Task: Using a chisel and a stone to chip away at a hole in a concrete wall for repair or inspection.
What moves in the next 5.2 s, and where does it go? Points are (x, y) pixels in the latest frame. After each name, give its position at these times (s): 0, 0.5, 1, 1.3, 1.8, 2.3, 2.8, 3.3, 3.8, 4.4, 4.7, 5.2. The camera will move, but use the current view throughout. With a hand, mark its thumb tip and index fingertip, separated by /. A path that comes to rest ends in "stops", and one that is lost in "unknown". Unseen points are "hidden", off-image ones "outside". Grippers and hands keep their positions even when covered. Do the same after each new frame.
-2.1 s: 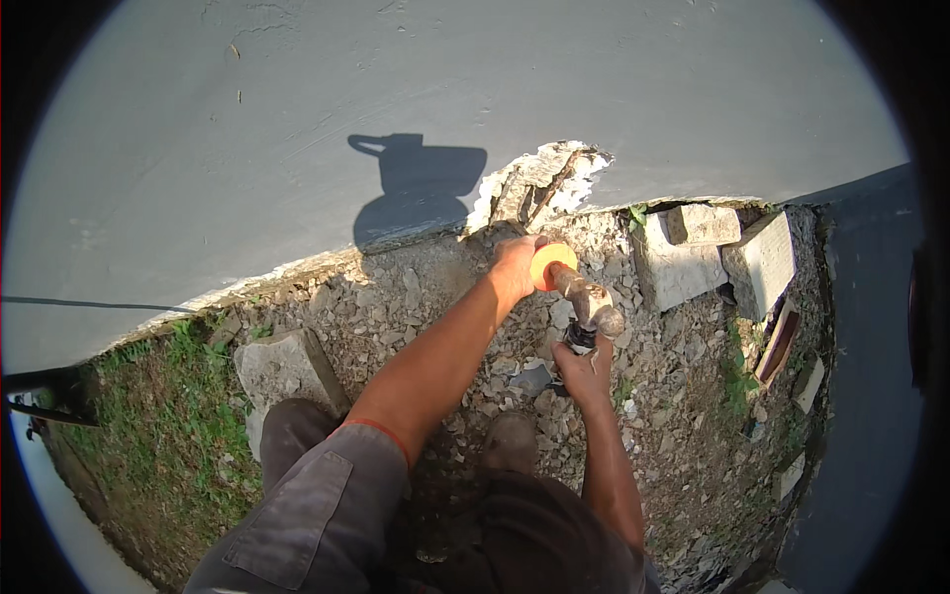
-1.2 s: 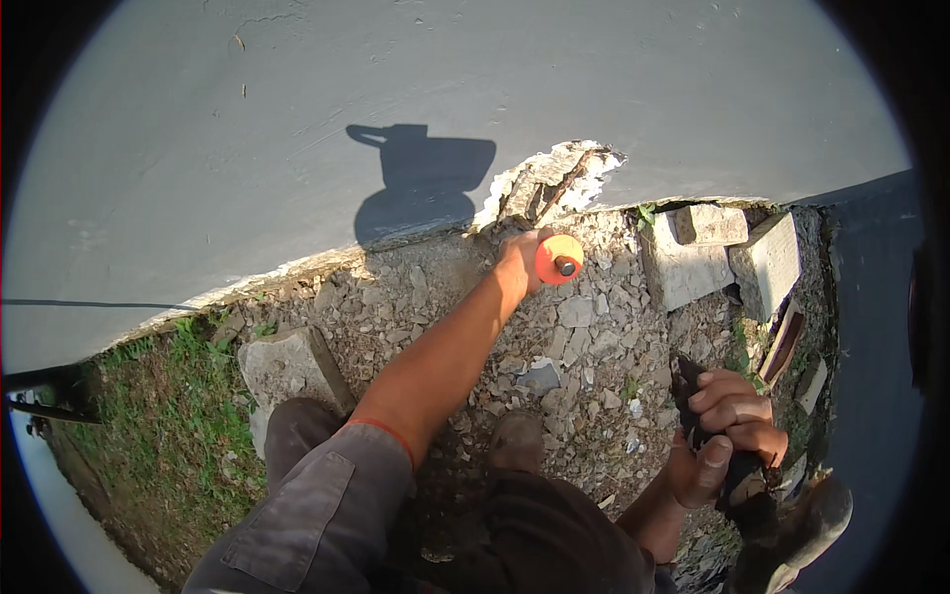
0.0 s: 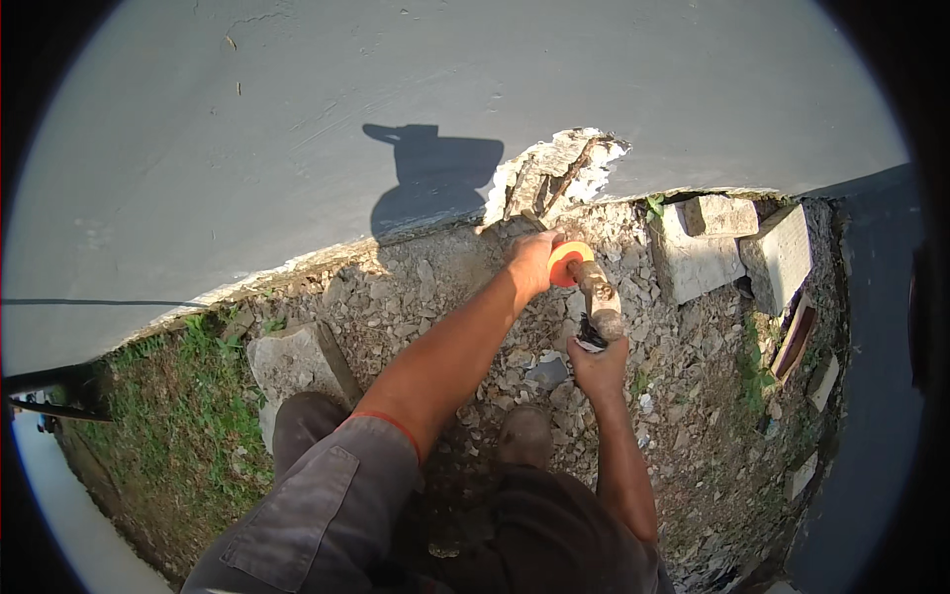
chisel with orange hand guard: (561, 258) (568, 260) (568, 248) (560, 245) (549, 245) (544, 245) (538, 241) (533, 245) (542, 242) (522, 269) (525, 271) (553, 301)
ball-peen hammer with black handle: (597, 319) (610, 313) (651, 355) (735, 379) (658, 329) (614, 319) (596, 297) (588, 304) (581, 292) (612, 399) stops
left hand: (557, 227)/(564, 233) (563, 225)/(566, 231) (556, 216)/(560, 220) (546, 217)/(553, 221) (530, 223)/(548, 225) (524, 216)/(545, 217) (521, 218)/(542, 219) (517, 222)/(540, 220) (524, 224)/(550, 223) (524, 248)/(532, 253) (538, 259)/(534, 260) (560, 288)/(568, 296)
right hand: (573, 354)/(584, 337) (595, 346)/(612, 337) (634, 361)/(638, 352) (655, 374)/(680, 360) (616, 353)/(633, 346) (587, 348)/(602, 338) (572, 337)/(580, 326) (565, 335)/(576, 324) (576, 312)/(587, 302) (607, 404)/(611, 406) (610, 411)/(619, 407) (599, 409)/(606, 409)

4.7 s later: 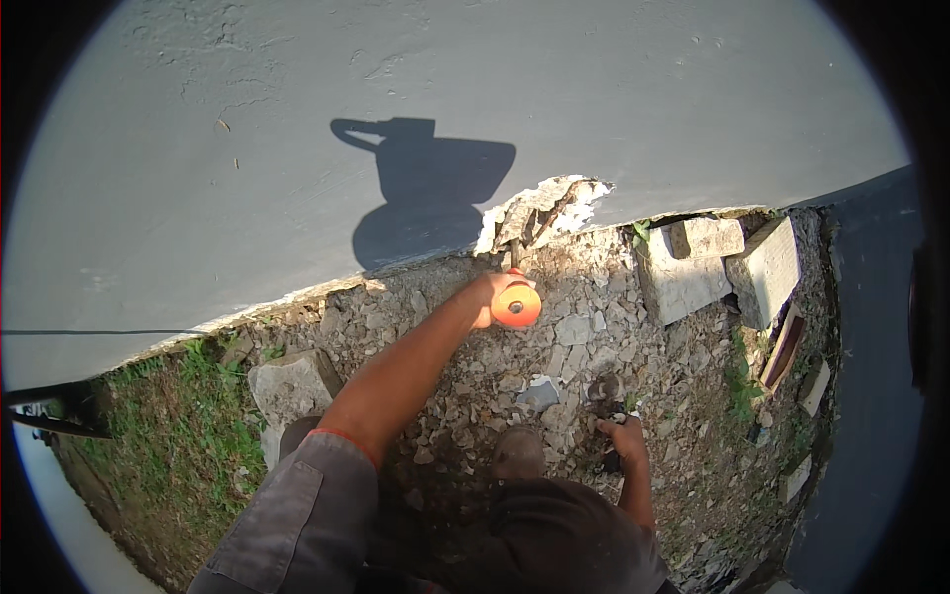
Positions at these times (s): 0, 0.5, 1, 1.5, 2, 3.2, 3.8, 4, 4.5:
chisel with orange hand guard: (515, 294) (542, 323) (543, 319) (548, 300) (551, 303) (544, 296) (549, 291) (550, 286) (556, 286)
ball-peen hammer with black handle: (610, 411) (604, 415) (600, 412) (598, 398) (615, 418) (588, 358) (601, 366) (674, 525) (674, 525)
left hand: (527, 282)/(523, 282) (548, 311)/(556, 318) (550, 295)/(556, 301) (559, 281)/(564, 289) (553, 281)/(556, 287) (552, 271)/(564, 286) (551, 268)/(562, 276) (547, 256)/(561, 266) (554, 264)/(563, 269)
right hand: (600, 424)/(609, 419) (589, 423)/(596, 422) (582, 422)/(595, 413) (574, 407)/(586, 400) (580, 416)/(589, 411) (578, 374)/(586, 363) (578, 382)/(585, 377) (624, 432)/(634, 428) (625, 432)/(640, 429)

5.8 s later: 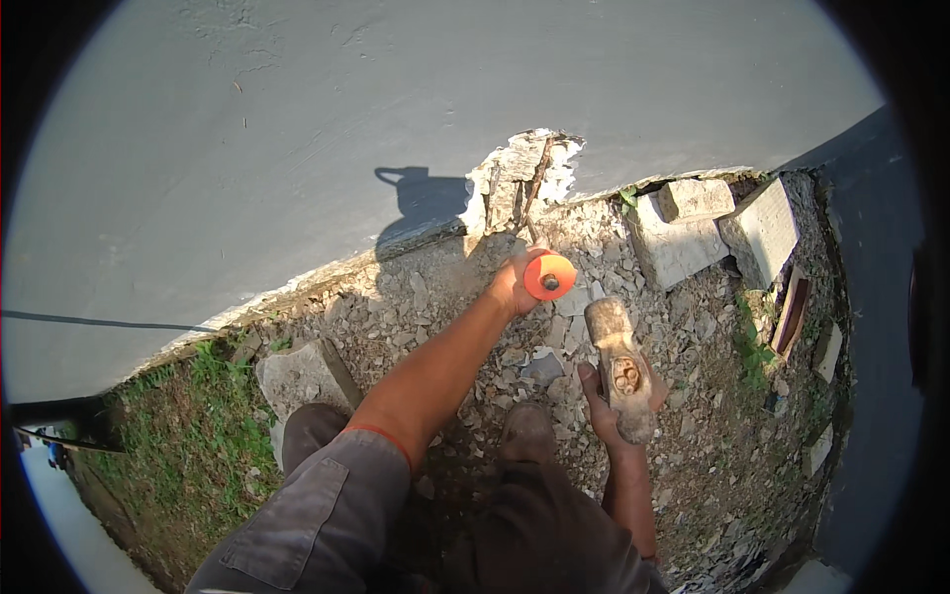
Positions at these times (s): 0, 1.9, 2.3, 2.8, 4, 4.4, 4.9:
chisel with orange hand guard: (545, 267) (559, 272) (555, 303) (524, 283) (529, 280) (522, 273) (518, 272)
ball-peen hammer with black handle: (622, 379) (600, 326) (608, 365) (574, 426) (552, 327) (542, 335) (517, 381)
left hand: (544, 244)/(554, 252) (554, 247)/(568, 256) (563, 285)/(567, 290) (529, 258)/(538, 269) (528, 266)/(537, 276) (526, 254)/(537, 266) (525, 251)/(533, 259)
right hand: (594, 374)/(605, 360) (575, 350)/(584, 344) (583, 372)/(598, 361) (568, 402)/(590, 384) (563, 359)/(568, 348) (564, 363)/(568, 349) (540, 398)/(556, 376)

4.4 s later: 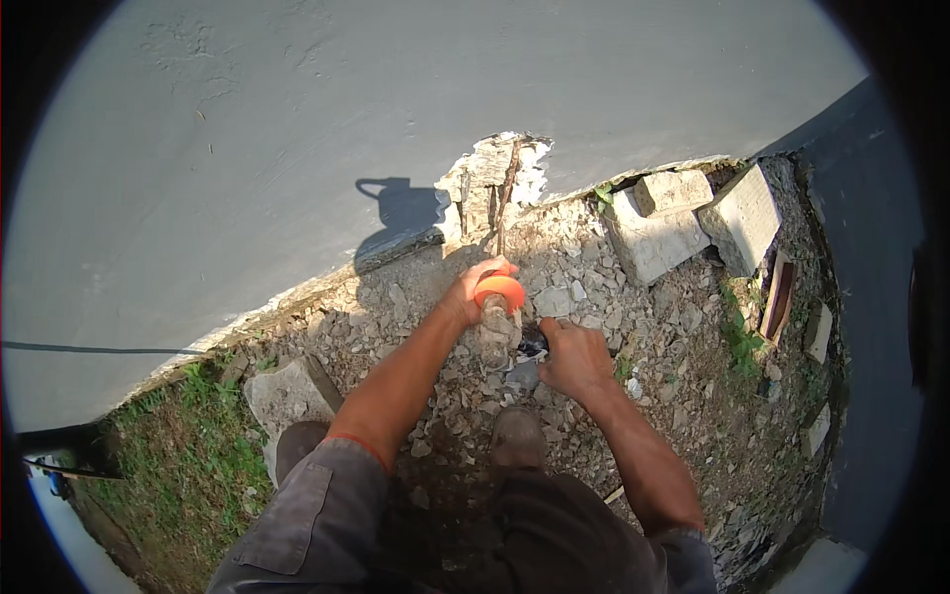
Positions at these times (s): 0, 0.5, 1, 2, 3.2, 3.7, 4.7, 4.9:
chisel with orange hand guard: (499, 276) (494, 276) (513, 268) (540, 251) (529, 247) (543, 249) (458, 295) (426, 332)
ball-peen hammer with black handle: (520, 337) (497, 385) (551, 409) (757, 405) (571, 300) (584, 299) (600, 374) (608, 398)
left hand: (501, 257)/(513, 268) (500, 254)/(508, 262) (515, 247)/(524, 249) (524, 227)/(535, 231) (520, 221)/(535, 222) (528, 222)/(545, 230) (467, 306)/(465, 303) (429, 358)/(421, 350)
right hand: (545, 363)/(547, 349) (522, 401)/(536, 378) (549, 389)/(560, 372) (686, 326)/(700, 331) (551, 323)/(555, 320) (559, 321)/(571, 308) (581, 383)/(588, 382) (592, 395)/(598, 391)

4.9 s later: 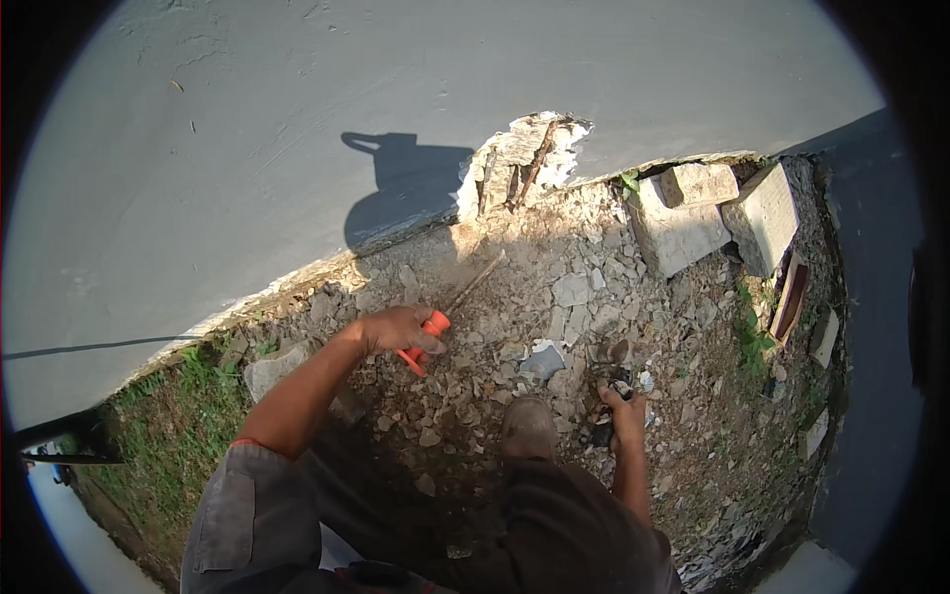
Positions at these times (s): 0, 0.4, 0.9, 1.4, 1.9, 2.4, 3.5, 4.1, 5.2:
chisel with orange hand guard: (439, 321) (417, 362) (525, 320) (498, 278) (535, 258) (538, 231) (551, 251) (545, 239) (573, 259)
left hand: (442, 348)/(433, 339) (426, 385)/(418, 383) (439, 374)/(426, 339) (339, 384)/(296, 336) (332, 398)/(305, 336) stops
right hand: (604, 390)/(609, 386) (525, 347)/(525, 345) (512, 337)/(516, 318) (492, 271)/(498, 258) (551, 280)/(548, 265) (545, 250)/(550, 249) (550, 279)/(569, 244) (553, 264)/(558, 240) (577, 272)/(590, 270)

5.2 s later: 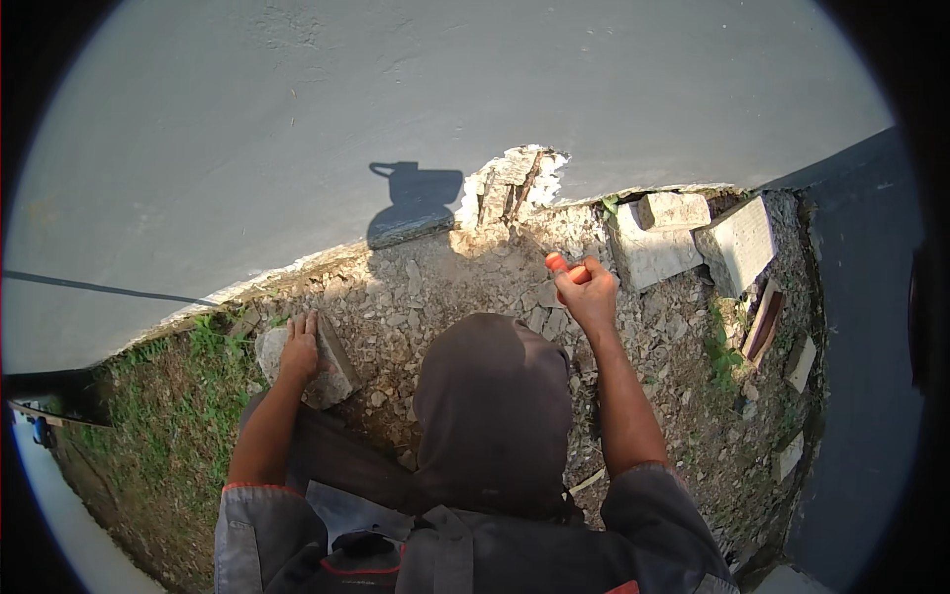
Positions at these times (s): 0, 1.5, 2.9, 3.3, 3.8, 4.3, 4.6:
chisel with orange hand guard: (558, 264) (539, 241) (560, 238) (548, 262) (563, 254) (524, 251) (535, 247)
right hand: (561, 275)/(573, 276) (539, 220)/(556, 228) (564, 245)/(572, 240) (551, 269)/(561, 267) (570, 263)/(573, 255) (524, 252)/(525, 251) (539, 258)/(542, 255)

